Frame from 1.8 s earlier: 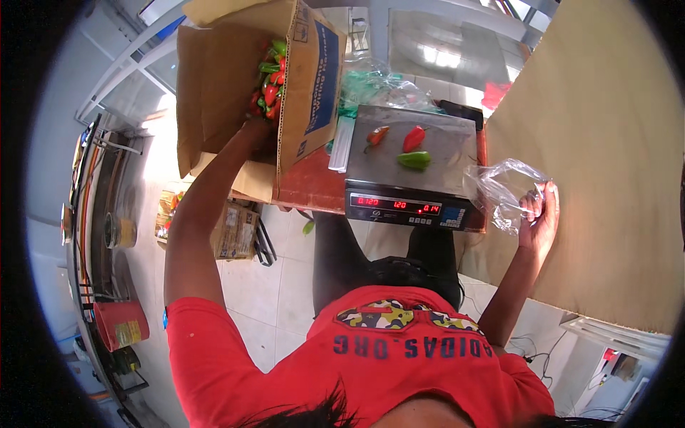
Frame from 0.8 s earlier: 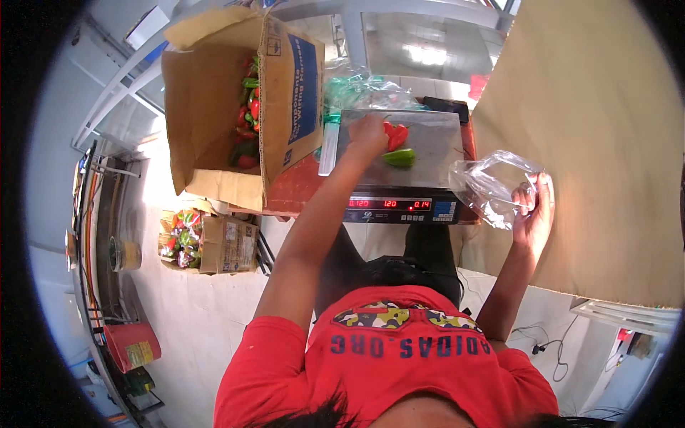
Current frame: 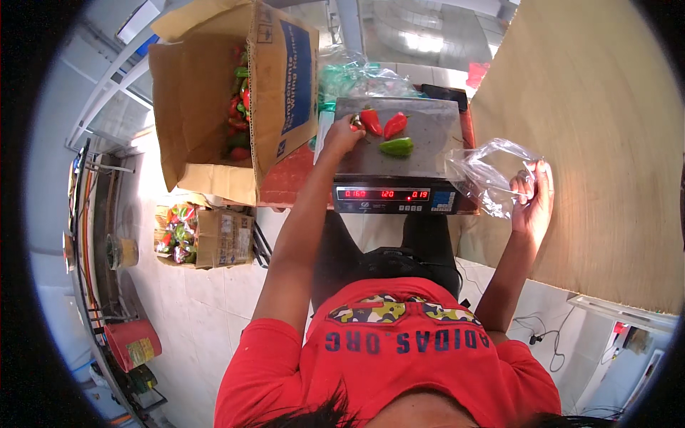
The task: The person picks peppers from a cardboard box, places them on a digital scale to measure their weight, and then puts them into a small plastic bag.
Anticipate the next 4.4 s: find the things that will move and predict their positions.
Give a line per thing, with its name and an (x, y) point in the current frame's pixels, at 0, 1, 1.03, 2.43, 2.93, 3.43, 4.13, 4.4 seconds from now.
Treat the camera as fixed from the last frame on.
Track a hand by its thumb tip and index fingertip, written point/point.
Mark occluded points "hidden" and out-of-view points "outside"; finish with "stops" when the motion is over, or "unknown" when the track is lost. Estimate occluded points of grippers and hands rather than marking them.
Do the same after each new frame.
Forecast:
clear plastic bag: (490, 177) (493, 173) (492, 173) (489, 171) (472, 163) (478, 162) (467, 154) (468, 156)
orange-red pepper: (354, 124) (341, 148) (340, 150) (369, 137) (183, 113) hidden hidden hidden
left hand: (365, 133)/(355, 122) (353, 138)/(349, 135) (349, 139)/(347, 137) (363, 126)/(369, 126) (174, 99)/(188, 98) (243, 84)/(244, 79) (261, 87)/(266, 82) (231, 91)/(228, 87)
right hand: (545, 163)/(534, 169) (546, 162)/(535, 167) (546, 161)/(534, 166) (542, 156)/(529, 161) (523, 146)/(513, 152) (527, 147)/(515, 152) (516, 140)/(505, 145) (516, 141)/(506, 147)

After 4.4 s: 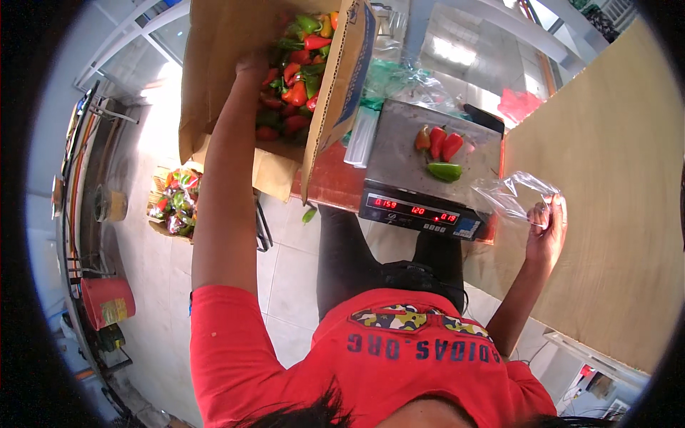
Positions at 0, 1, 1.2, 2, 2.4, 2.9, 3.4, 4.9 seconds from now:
clear plastic bag: (514, 198) (516, 202) (514, 203) (523, 206) (527, 215) (528, 221) (527, 208) (408, 166)
green pepper: (444, 171) (444, 171) (444, 171) (444, 171) (444, 171) (444, 171) (444, 171) (447, 197)
light green pepper: hidden hidden hidden (255, 55) (447, 164) (444, 154) (442, 155) (442, 174)
left hand: (267, 62)/(264, 56) (277, 77)/(277, 76) (271, 70)/(269, 70) (232, 50)/(230, 47) (420, 146)/(417, 145) (428, 146)/(426, 140) (422, 149)/(422, 141) (402, 178)/(414, 153)
right hand: (560, 197)/(549, 199) (562, 204)/(552, 207) (560, 201)/(549, 205) (570, 211)/(559, 212) (575, 218)/(564, 219) (578, 221)/(567, 223) (576, 208)/(567, 209) (444, 195)/(439, 164)

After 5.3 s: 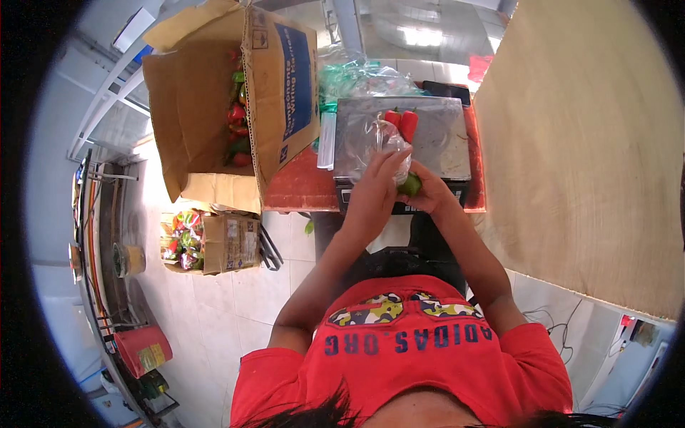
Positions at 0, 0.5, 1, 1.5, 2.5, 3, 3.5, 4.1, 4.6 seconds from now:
clear plastic bag: (383, 148) (373, 146) (356, 149) (362, 148) (390, 166) (394, 129) (382, 130) (418, 144) (411, 156)
small orange pepper: (377, 122) (377, 122) (379, 124) (386, 131) (404, 150) hidden hidden hidden hidden
left hand: (395, 183)/(406, 152) (365, 157)/(366, 159) (338, 134)/(342, 139) (340, 130)/(345, 135) (384, 131)/(388, 133) (378, 112)/(383, 118) (349, 79)/(360, 86) (429, 111)/(424, 109) (425, 155)/(420, 124)
right hand: (404, 164)/(389, 163) (375, 148)/(376, 139) (393, 121)/(402, 108) (376, 129)/(382, 114) (410, 139)/(394, 137) (389, 130)/(392, 117) (409, 96)/(414, 94) (464, 109)/(467, 80) (392, 119)/(395, 107)

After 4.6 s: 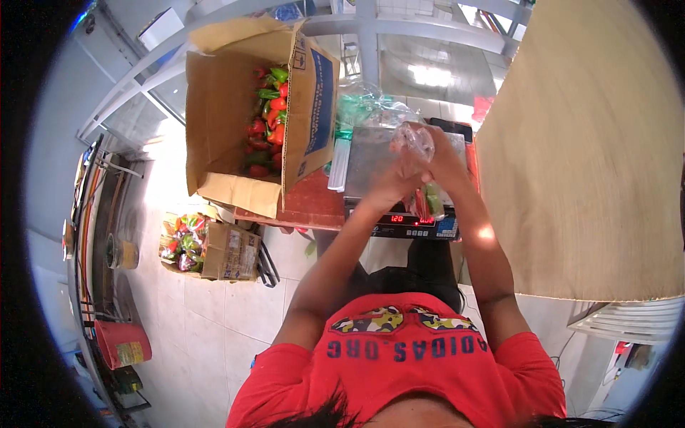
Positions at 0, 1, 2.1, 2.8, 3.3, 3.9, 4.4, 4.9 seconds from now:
clear plastic bag: (420, 177) (417, 167) (425, 170) (436, 213) (413, 167) (451, 182) (420, 185) (426, 175)
left hand: (431, 176)/(429, 150) (409, 185)/(404, 195) (405, 151)/(405, 161) (456, 178)/(452, 172) (424, 167)/(418, 166) (423, 164)/(422, 170) (421, 173)/(419, 172) (423, 178)/(423, 163)
right hand: (406, 143)/(409, 134) (452, 154)/(452, 137) (408, 189)/(401, 194) (457, 177)/(451, 176) (434, 186)/(434, 185) (428, 187)/(413, 183) (430, 161)/(432, 172) (433, 160)/(433, 156)

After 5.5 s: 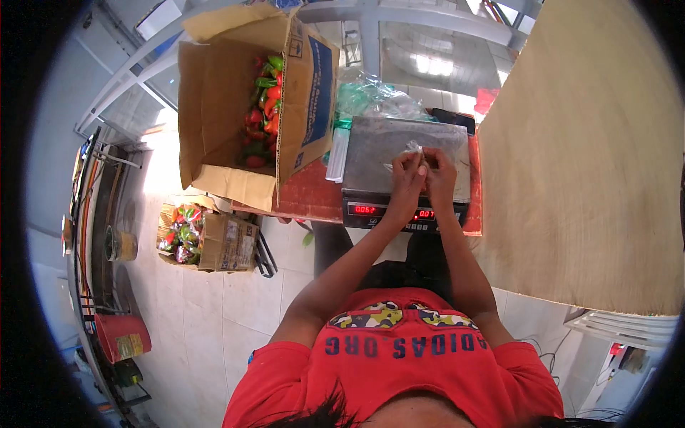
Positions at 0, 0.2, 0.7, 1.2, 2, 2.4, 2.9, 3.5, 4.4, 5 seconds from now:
clear plastic bag: (417, 164) (419, 164) (414, 174) (393, 216) (175, 245) (188, 249) stops
clear plastic bag: hidden hidden hidden hidden hidden hidden (383, 96) (381, 171) (392, 179) (426, 189)
left hand: (421, 165)/(421, 152) (428, 171)/(421, 155) (413, 167)/(413, 161) (381, 190)/(382, 189) (166, 251)/(165, 250) (245, 261)/(245, 256) (312, 260)/(315, 258) (366, 172)/(378, 167) (409, 184)/(398, 160) (411, 173)/(413, 181)
right hand: (426, 159)/(427, 152) (427, 157)/(429, 153) (422, 163)/(425, 160) (409, 192)/(406, 189) (462, 176)/(458, 176) (416, 122)/(415, 115) (392, 100)/(392, 91) (393, 227)/(387, 225) (435, 183)/(440, 179) (430, 175)/(432, 180)

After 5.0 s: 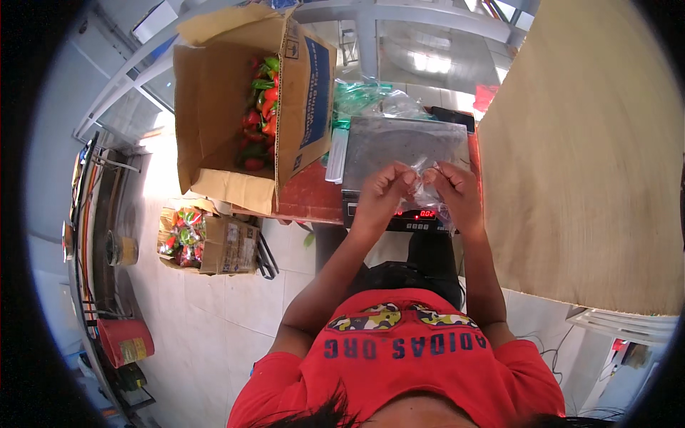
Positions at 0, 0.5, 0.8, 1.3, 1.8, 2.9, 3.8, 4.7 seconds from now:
clear plastic bag: (426, 190) (419, 194) (415, 201) (426, 226) (388, 221) (405, 215) (430, 176) (444, 177)
left hand: (411, 175)/(414, 182) (406, 168)/(412, 176) (398, 168)/(406, 178) (406, 199)/(412, 201) (400, 203)/(412, 200) (386, 205)/(402, 214) (301, 127)/(297, 93) (299, 118)/(291, 103)
right hand: (430, 176)/(432, 180) (423, 182)/(434, 190) (424, 183)/(426, 189) (449, 178)/(445, 190) (447, 167)/(435, 171) (452, 178)/(440, 185) (464, 179)/(454, 168) (470, 182)/(463, 175)

